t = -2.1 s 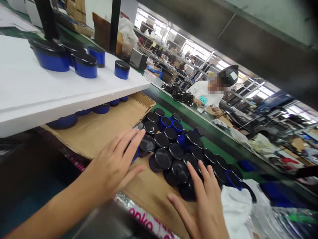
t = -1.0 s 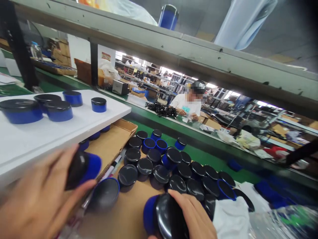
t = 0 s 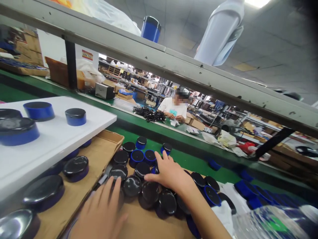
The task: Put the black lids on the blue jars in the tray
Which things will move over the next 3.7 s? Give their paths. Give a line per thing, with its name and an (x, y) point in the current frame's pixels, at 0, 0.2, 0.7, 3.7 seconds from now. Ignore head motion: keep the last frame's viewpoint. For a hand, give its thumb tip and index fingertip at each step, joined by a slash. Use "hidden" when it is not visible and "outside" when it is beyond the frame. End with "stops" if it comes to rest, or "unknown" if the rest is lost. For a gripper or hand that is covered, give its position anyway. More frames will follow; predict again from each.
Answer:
blue jar with black top: (88, 185) (91, 168) (95, 143) hidden
blue jar with black top: (141, 143) (141, 143) (141, 143) (126, 124)
blue jar with black top: (166, 149) (166, 149) (166, 149) (158, 134)
left hand: (118, 210)/(120, 183) (112, 191)/(119, 170) (93, 151)/(95, 139) (131, 117)/(129, 121)
right hand: (147, 178)/(157, 153) (148, 173)/(151, 161) unknown

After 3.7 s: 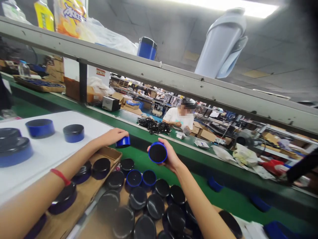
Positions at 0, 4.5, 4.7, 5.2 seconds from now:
blue jar with black lid: hidden (96, 194) (72, 203) (98, 185)
right hand: (157, 137)/(150, 148) (89, 219)/(100, 178) (69, 225)/(78, 183) (92, 205)/(100, 173)

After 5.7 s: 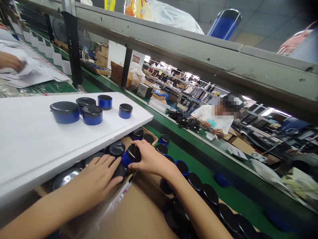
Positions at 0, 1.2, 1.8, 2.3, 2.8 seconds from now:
blue jar with black lid: hidden (153, 158) (152, 158) (153, 160) (159, 153)
left hand: (117, 175)/(120, 163) (108, 186)/(113, 167) (130, 171)/(122, 156) (133, 171)/(128, 154) (126, 164)/(129, 146)
right hand: (129, 168)/(131, 145) (145, 167)/(152, 149) (144, 168)/(152, 149) (148, 169)/(153, 151) (153, 160)/(157, 147)

